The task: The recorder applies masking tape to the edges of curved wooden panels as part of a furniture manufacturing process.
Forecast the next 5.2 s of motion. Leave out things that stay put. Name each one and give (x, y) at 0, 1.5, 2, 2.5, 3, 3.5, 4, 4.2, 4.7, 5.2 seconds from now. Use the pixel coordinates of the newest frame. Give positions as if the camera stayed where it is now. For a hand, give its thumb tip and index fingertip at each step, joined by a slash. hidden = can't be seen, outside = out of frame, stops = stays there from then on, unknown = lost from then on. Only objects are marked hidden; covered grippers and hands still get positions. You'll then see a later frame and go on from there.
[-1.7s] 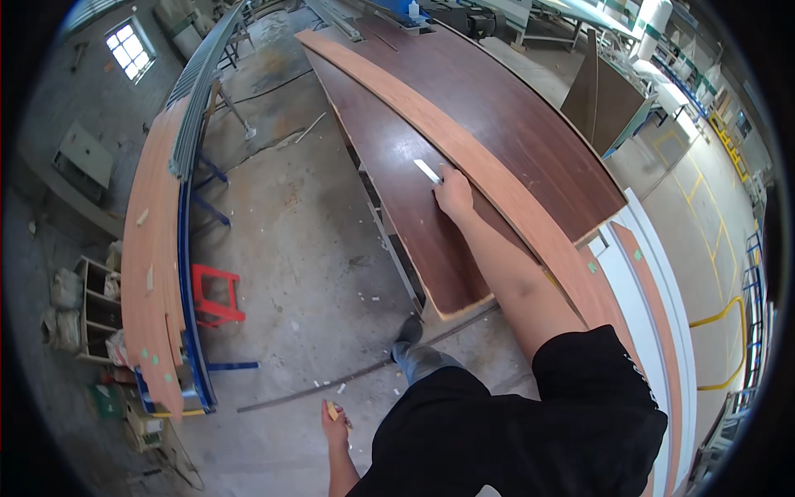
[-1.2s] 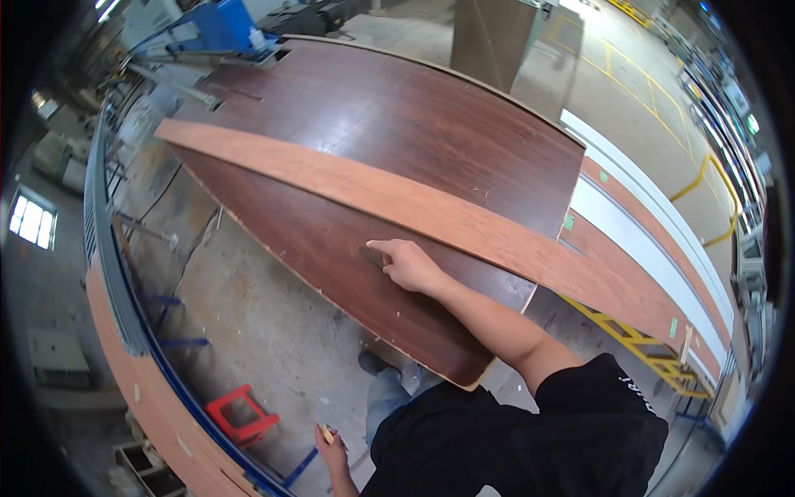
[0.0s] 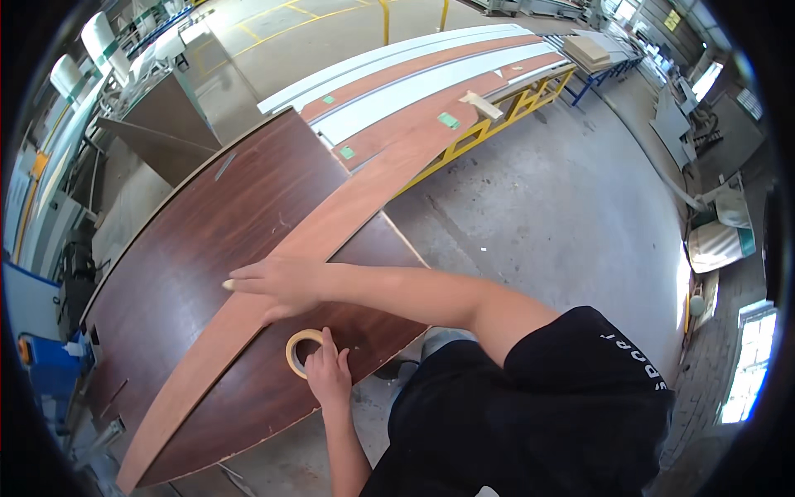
long wood-veneer panel with green label: (288, 263) (404, 135) (399, 150) (390, 175) (400, 158) (393, 165) (414, 129) (410, 135) (420, 121) (420, 121)
small angled wood piece: (486, 108) (478, 130) (474, 133) (473, 141) (471, 151) (474, 132) (474, 135) (473, 137) (461, 132) (475, 122)
roll of masking tape: (307, 353) (335, 295) stops
used piece of masking tape: (471, 98) (471, 98) (471, 98) (471, 98) (459, 114) (458, 112) (458, 111) (457, 113) (462, 105) (462, 105)
left hand: (346, 352)/(326, 329) (466, 119)/(462, 111) (467, 156)/(465, 157) (451, 144)/(447, 140) (460, 133)/(457, 131) (467, 150)/(464, 149) (478, 140)/(472, 143) (477, 133)/(471, 138) (480, 133)/(470, 137) (467, 122)/(459, 121)
right hand: (271, 316)/(237, 277) (471, 124)/(459, 112) (472, 127)/(451, 121) (475, 123)/(458, 123) (462, 116)/(446, 117) (469, 99)/(451, 93) (462, 105)/(445, 93) (460, 106)/(442, 95) (487, 116)/(472, 112) (469, 98)/(456, 97)

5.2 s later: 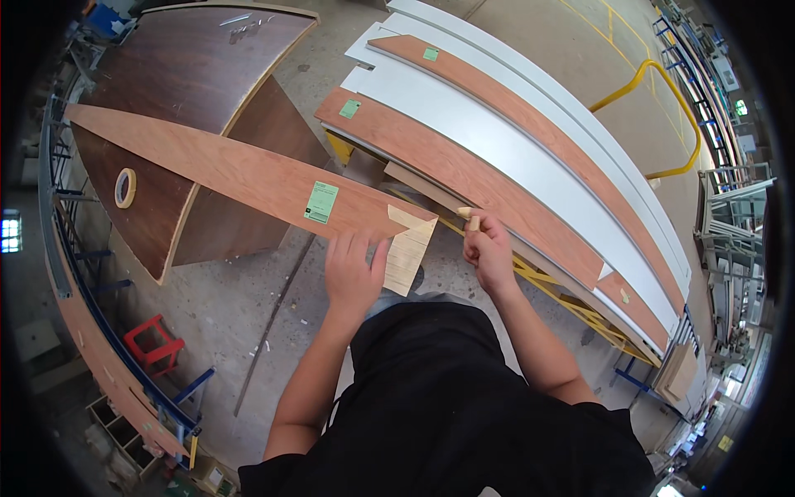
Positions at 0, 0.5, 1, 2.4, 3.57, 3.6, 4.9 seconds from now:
left hand: (384, 244)/(376, 230) (391, 219)/(386, 206) (390, 219)/(385, 206) (392, 222)/(388, 204) (381, 214)/(380, 207) stops
right hand: (466, 235)/(461, 212) (413, 236)/(433, 200) (410, 238)/(427, 199) stops

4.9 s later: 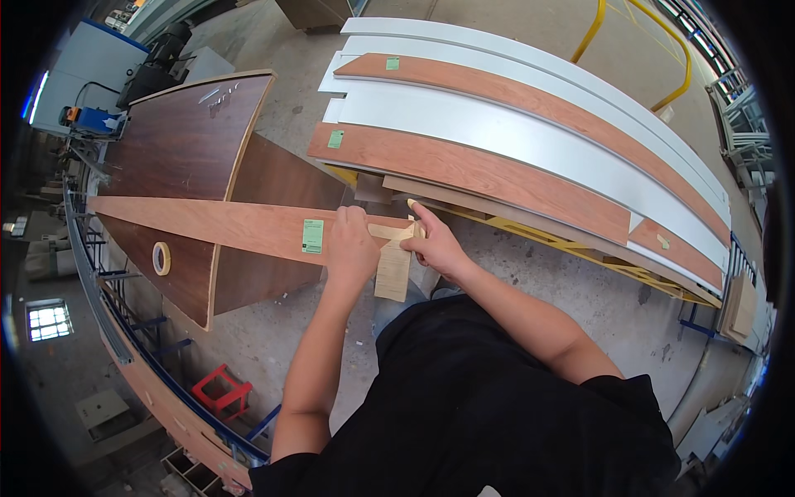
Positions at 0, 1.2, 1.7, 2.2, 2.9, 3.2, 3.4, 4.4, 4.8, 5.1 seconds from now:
long wood-veneer panel with green label: (234, 226) (234, 227) (238, 228) (237, 228) (242, 232) (242, 233) (241, 233) (216, 210) stops
small angled wood piece: (394, 270) (402, 273) (399, 265) (402, 257) (400, 260) (398, 266) (392, 269) (323, 349) (280, 388) (239, 403)
used piece of masking tape: (394, 232) (403, 236) (420, 232) (416, 231) (415, 223) (410, 226) (404, 239) (372, 302) (260, 378) (226, 389)
left hand: (365, 226)/(362, 221) (394, 239)/(392, 240) (413, 263)/(388, 208) (408, 265)/(390, 212) (395, 284)/(355, 257) (395, 282)/(335, 267) (390, 285)/(334, 269) (346, 352)/(306, 329) (286, 397)/(277, 374) (235, 415)/(228, 383)
right hand: (402, 245)/(412, 203) (408, 242)/(402, 194) (432, 232)/(410, 198) (421, 234)/(422, 202) (425, 222)/(412, 205) (398, 251)/(405, 206) (391, 248)/(397, 208) (370, 303)/(366, 277) (273, 382)/(259, 374) (242, 392)/(223, 392)

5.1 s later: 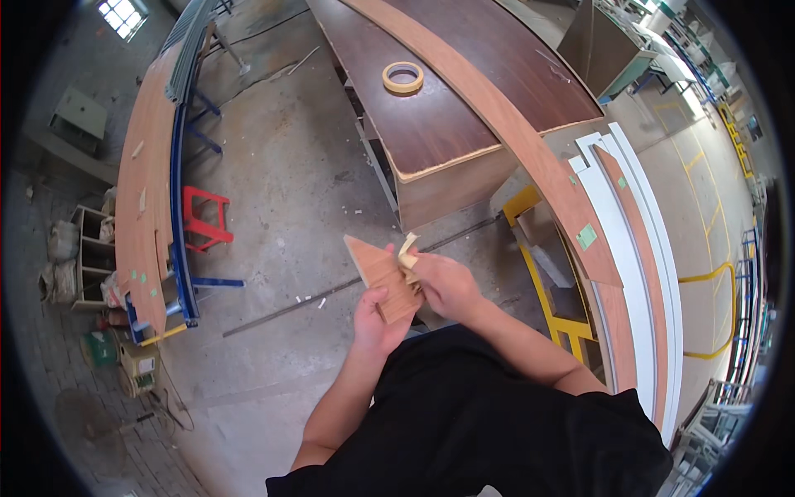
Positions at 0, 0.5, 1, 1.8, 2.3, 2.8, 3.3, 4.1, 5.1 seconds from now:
long wood-veneer panel with green label: (491, 106) (491, 106) (491, 106) (491, 106) (491, 106) (453, 102) (437, 73) (391, 27) (398, 12)
small angled wood piece: (384, 278) (423, 175) (418, 121) stops
roll of masking tape: (402, 78) (402, 78) (402, 78) (402, 78) (402, 78) (402, 78) (402, 78) (394, 83) (516, 109)
used piece of masking tape: (407, 255) (484, 194) (441, 121) (384, 126) (352, 130) (329, 108) (359, 106) hidden hidden
left hand: (384, 290)/(394, 247) (421, 172)/(428, 169) (441, 125)/(438, 104) (404, 106)/(419, 110) (363, 111)/(364, 116) (340, 83)/(348, 88) (365, 82)/(376, 86) (394, 103)/(389, 97) (394, 84)/(404, 84)
right hand: (423, 275)/(412, 256) (485, 204)/(490, 178) (445, 130)/(454, 109) (408, 116)/(417, 84) (503, 167)/(522, 163) (604, 292)/(601, 289) (566, 218)/(567, 219) (512, 166)/(535, 154) (531, 113)/(549, 111)

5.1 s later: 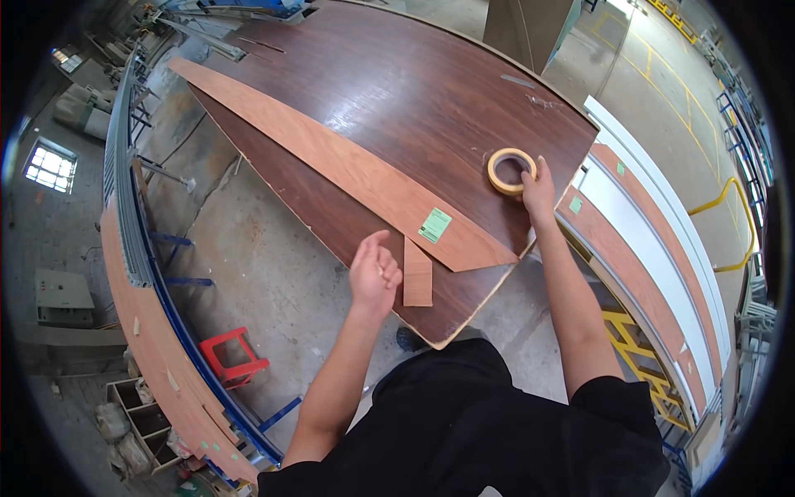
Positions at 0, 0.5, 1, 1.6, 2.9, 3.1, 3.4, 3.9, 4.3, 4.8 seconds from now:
long wood-veneer panel with green label: (342, 162) (342, 162) (342, 162) (360, 173) (332, 179) (330, 182) (330, 185) (334, 188) (331, 179) (331, 179)
small angled wood piece: (417, 275) (417, 275) (417, 275) (428, 296) (448, 285) (447, 286) (446, 288) (444, 285) (436, 282) (434, 279)
roll of masking tape: (512, 171) (458, 173) (465, 171) stops
used piece of masking tape: hidden (379, 280) (465, 316) hidden hidden hidden hidden hidden hidden hidden
left hand: (381, 240)/(392, 232) (360, 254)/(368, 237) (416, 295)/(418, 277) (448, 324)/(421, 289) (470, 305)/(435, 276) (469, 306)/(434, 276) (455, 299)/(428, 275) (437, 288)/(408, 271) stops
right hand: (531, 174)/(547, 158) (458, 196)/(464, 172) (474, 317)/(475, 301) (493, 267)/(506, 232) (459, 266)/(460, 236) (459, 266)/(459, 234) (446, 273)/(452, 231) (436, 268)/(432, 216) stops

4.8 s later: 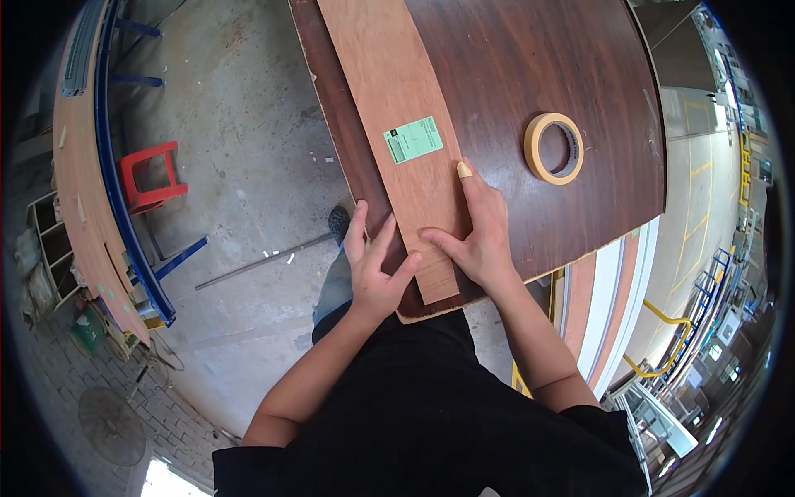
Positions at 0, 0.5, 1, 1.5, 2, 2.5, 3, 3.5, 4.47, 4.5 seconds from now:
roll of masking tape: (554, 148) (554, 148) (551, 156) (460, 282) (428, 349) (456, 348) (470, 321) (484, 290) stops
left hand: (418, 257)/(390, 216) (415, 253)/(399, 205) (415, 253)/(399, 202) (417, 249)/(424, 220) (411, 291)/(427, 294) (413, 319)/(418, 306) (412, 276)/(413, 280) (404, 236)/(394, 234) (403, 224)/(383, 210) (403, 226)/(381, 209)
right hand: (428, 237)/(466, 165) (440, 234)/(480, 163) (541, 193)/(565, 156) (529, 304)/(523, 210) (464, 346)/(493, 315) (450, 365)/(459, 350) (459, 352)/(464, 318) (470, 318)/(471, 285) (469, 283)/(472, 242) (469, 283)/(472, 242)

